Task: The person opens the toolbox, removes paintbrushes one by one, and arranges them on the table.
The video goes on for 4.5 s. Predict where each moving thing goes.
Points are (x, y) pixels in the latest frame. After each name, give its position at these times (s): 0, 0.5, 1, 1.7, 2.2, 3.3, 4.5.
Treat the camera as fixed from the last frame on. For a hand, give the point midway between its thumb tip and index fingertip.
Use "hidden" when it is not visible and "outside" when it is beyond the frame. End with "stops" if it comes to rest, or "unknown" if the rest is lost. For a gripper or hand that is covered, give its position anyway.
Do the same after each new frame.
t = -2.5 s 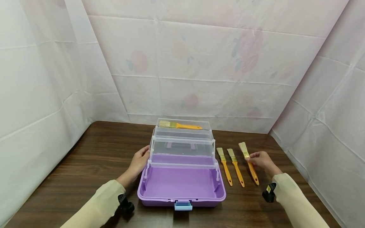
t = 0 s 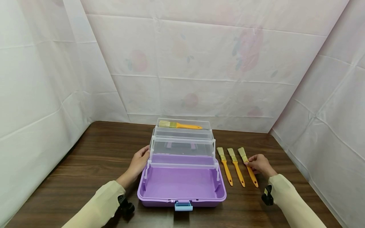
right hand: (243, 164) (243, 164) (243, 164) (243, 165) (244, 165) (234, 146) unknown

